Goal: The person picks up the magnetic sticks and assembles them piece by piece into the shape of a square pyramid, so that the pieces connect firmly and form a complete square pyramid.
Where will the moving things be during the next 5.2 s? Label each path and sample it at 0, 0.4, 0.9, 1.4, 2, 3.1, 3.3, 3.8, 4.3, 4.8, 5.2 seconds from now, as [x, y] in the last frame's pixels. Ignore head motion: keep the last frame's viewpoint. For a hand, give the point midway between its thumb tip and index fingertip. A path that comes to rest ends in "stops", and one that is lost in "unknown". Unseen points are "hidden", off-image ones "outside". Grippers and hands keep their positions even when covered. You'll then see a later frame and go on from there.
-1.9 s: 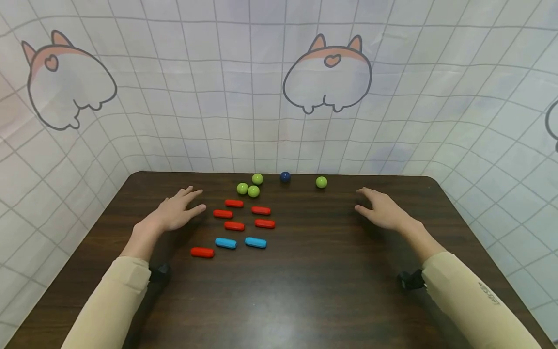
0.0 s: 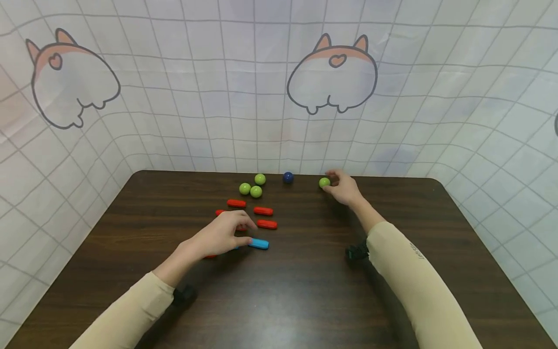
green magnetic ball: [324, 183] [324, 185] [324, 190] [326, 196] [327, 202] [322, 209] [321, 211] [317, 216] [309, 224] [305, 229] [305, 229]
light blue magnetic stick: [258, 243] [259, 244] [258, 244] [259, 246] [260, 246] [261, 245] [261, 244] [266, 243] [271, 237] [280, 233] [288, 232]
left hand: [255, 234] [260, 242] [262, 244] [262, 245] [263, 246] [265, 241] [265, 242] [270, 241] [275, 234] [282, 231] [290, 229]
right hand: [322, 180] [320, 181] [319, 188] [321, 194] [321, 201] [318, 206] [317, 209] [312, 213] [305, 222] [300, 227] [300, 227]

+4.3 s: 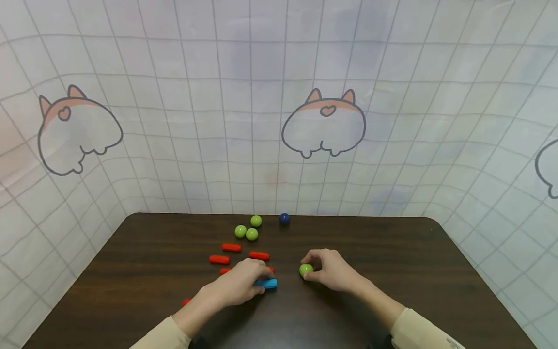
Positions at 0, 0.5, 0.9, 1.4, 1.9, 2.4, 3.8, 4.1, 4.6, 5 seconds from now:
light blue magnetic stick: [267, 284] [276, 279] [284, 278] [288, 277] stops
green magnetic ball: [252, 234] [252, 234] [252, 234] [252, 234] [252, 234] [252, 234] [255, 239] [254, 239] [257, 242] [261, 250]
left hand: [270, 281] [278, 278] [286, 275] [280, 267] [261, 252] [253, 238] [256, 236] [255, 236] [261, 239] [264, 249]

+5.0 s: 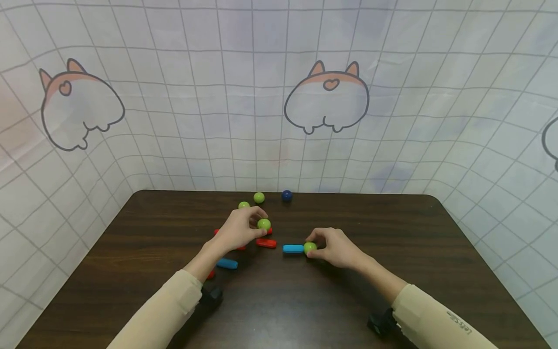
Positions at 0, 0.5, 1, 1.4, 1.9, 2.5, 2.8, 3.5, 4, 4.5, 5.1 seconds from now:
green magnetic ball: [310, 249] [311, 250] [312, 251] [310, 253] [309, 255] [309, 255] [309, 255] [309, 254] [312, 258] [315, 263] [321, 268]
light blue magnetic stick: [293, 249] [294, 251] [294, 251] [292, 254] [291, 256] [291, 256] [292, 255] [292, 255] [291, 255] [297, 257] [305, 259]
green magnetic ball: [264, 225] [267, 239] [270, 251] [273, 255] [274, 256] [274, 256] [274, 255] [274, 255] [274, 255] [280, 253] [290, 251]
left hand: [267, 224] [270, 238] [274, 250] [276, 254] [277, 255] [278, 253] [278, 253] [279, 253] [278, 253] [271, 247] [256, 247]
right hand: [305, 246] [306, 247] [306, 248] [304, 251] [303, 252] [304, 253] [304, 252] [300, 249] [291, 250] [297, 254] [303, 251]

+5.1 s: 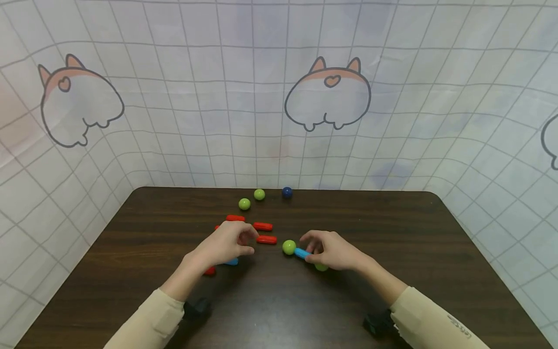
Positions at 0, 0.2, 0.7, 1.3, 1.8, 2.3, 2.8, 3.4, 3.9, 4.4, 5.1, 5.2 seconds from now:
green magnetic ball: [321, 265] [323, 266] [320, 273] [318, 275] [316, 277] [315, 279] [314, 279] [311, 280] stops
green magnetic ball: [289, 247] [293, 245] [302, 242] [306, 242] [307, 243] [307, 244] [307, 244] [304, 246] stops
light blue magnetic stick: [230, 262] [230, 262] [230, 262] [228, 260] [235, 258] [249, 255] [264, 253] [279, 253] [286, 249] stops
left hand: [256, 243] [250, 248] [239, 255] [236, 258] [242, 257] [256, 253] [270, 249] [284, 249] [290, 246] [290, 245] [287, 238] [283, 232]

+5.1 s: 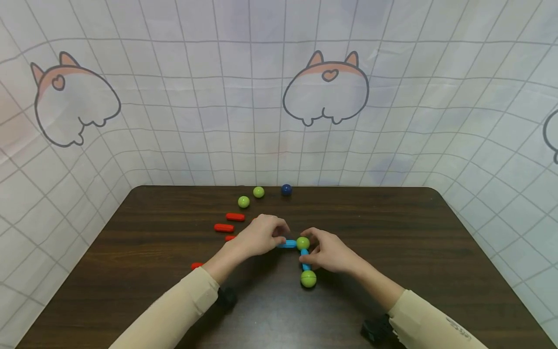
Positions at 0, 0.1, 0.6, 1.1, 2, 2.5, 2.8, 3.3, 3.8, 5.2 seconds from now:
green magnetic ball: [243, 202] [243, 202] [243, 202] [243, 202] [245, 198] [244, 197] [246, 198] [248, 203] [252, 212] [264, 242]
left hand: [286, 234] [282, 228] [263, 209] [250, 196] [247, 196] [247, 195] [248, 196] [252, 201] [257, 210] [269, 240]

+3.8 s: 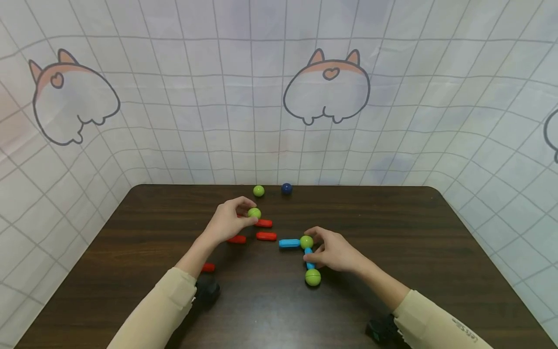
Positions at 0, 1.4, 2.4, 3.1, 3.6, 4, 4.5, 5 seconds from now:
green magnetic ball: [313, 277] [312, 277] [307, 283] [310, 287] [312, 287] [296, 278] [288, 275] [276, 268]
light blue magnetic stick: [310, 259] [309, 258] [306, 265] [311, 269] [316, 268] [310, 267] [305, 268] [294, 266]
green magnetic ball: [306, 242] [305, 242] [304, 247] [311, 249] [319, 250] [323, 258] [322, 262] [313, 266]
light blue magnetic stick: [289, 243] [288, 243] [286, 247] [293, 249] [302, 246] [310, 243] [312, 246] [309, 248]
green magnetic ball: [254, 214] [267, 245] [269, 248] [276, 246] [286, 242] [298, 232] [305, 231] [307, 233]
left hand: [258, 212] [271, 243] [273, 243] [268, 238] [260, 234] [264, 232] [269, 230] [269, 232]
right hand: [303, 244] [301, 243] [297, 242] [300, 246] [308, 246] [311, 239] [308, 232] [306, 234]

